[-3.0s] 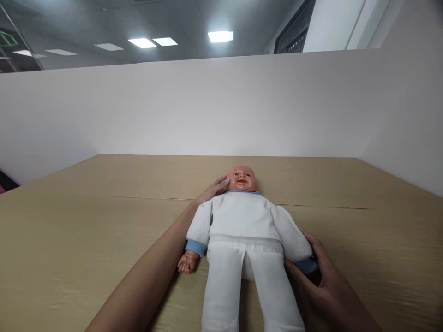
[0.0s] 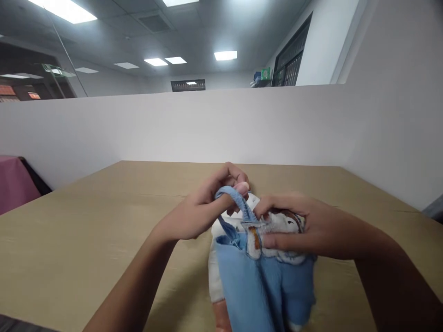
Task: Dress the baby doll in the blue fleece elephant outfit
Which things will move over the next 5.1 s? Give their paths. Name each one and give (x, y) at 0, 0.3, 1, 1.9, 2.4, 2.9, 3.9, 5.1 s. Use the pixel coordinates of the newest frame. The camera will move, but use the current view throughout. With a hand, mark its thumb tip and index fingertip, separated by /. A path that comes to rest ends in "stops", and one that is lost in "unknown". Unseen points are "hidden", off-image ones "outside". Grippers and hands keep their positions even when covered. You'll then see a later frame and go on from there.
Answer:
blue fleece elephant overalls: (267, 267) (262, 232) (253, 223) (242, 215) (249, 211) (265, 216) (258, 217) (257, 212)
left hand: (246, 193)/(245, 194) (261, 204)/(260, 197) (260, 199)/(262, 188) (249, 184)/(251, 180) (233, 182)/(239, 180) (240, 188)/(239, 185) (241, 194)/(249, 193) (227, 234)/(232, 220)
right hand: (269, 252)/(259, 229) (269, 193)/(273, 188) unknown

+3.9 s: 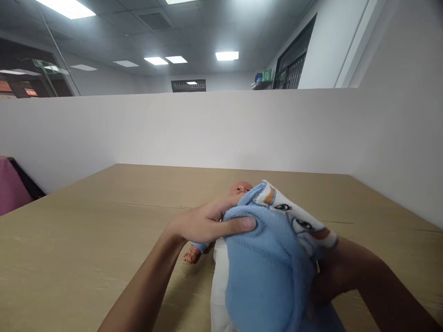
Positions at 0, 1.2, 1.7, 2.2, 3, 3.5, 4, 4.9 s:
blue fleece elephant overalls: (276, 260) (273, 250) (286, 233) (259, 319) (247, 320) outside outside (246, 311)
left hand: (255, 231)/(263, 224) (242, 303)/(244, 268) (275, 272)/(281, 235) outside/(236, 283) (228, 326)/(228, 303) outside/(216, 331) outside/(219, 331) (215, 308)/(218, 277)
right hand: (316, 329)/(259, 245) (296, 304)/(278, 283) (276, 248)/(263, 217) outside/(249, 277) (253, 326)/(236, 290) outside outside/(230, 316) outside/(245, 315)

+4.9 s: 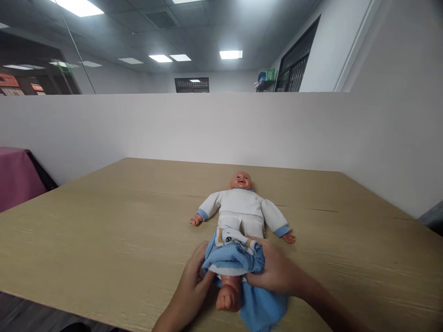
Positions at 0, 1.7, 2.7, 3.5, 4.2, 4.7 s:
blue fleece elephant overalls: (241, 263) (255, 266) (255, 266) (256, 259) (257, 263) (255, 264)
left hand: (218, 261)/(220, 243) (258, 265)/(261, 251) (245, 265)/(255, 256) (244, 272)/(252, 262) (240, 273)/(252, 266) (235, 270)/(253, 263)
right hand: (248, 277)/(240, 264) (280, 268)/(259, 251) (282, 267)/(259, 262) (276, 249)/(261, 233) (286, 272)/(258, 246) (306, 317)/(251, 271)

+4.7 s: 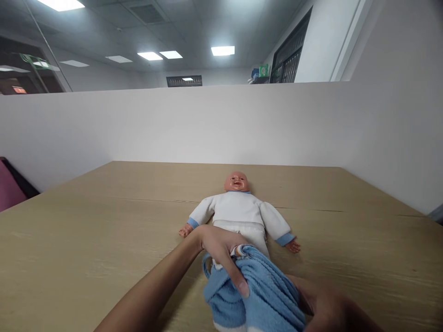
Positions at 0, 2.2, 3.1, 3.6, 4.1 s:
blue fleece elephant overalls: (256, 290) (260, 316) (259, 317) (257, 298) (244, 287)
left hand: (231, 303)/(254, 287) outside/(271, 287) outside/(257, 282) (249, 321)/(257, 277) (227, 280)/(224, 258)

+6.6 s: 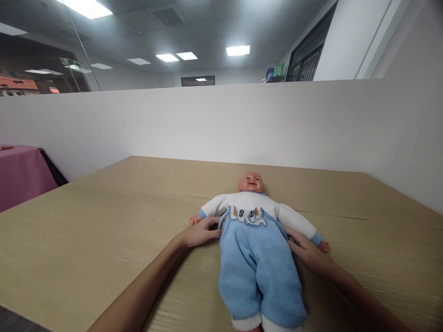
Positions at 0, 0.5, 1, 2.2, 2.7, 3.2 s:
blue fleece elephant overalls: (258, 260) (255, 258) (252, 262) (249, 252) (248, 258) (245, 261)
right hand: (279, 241)/(273, 238) (283, 227)/(277, 239) (280, 227)/(279, 231) (281, 226)/(268, 233) (275, 229)/(265, 224) (279, 226)/(278, 230)

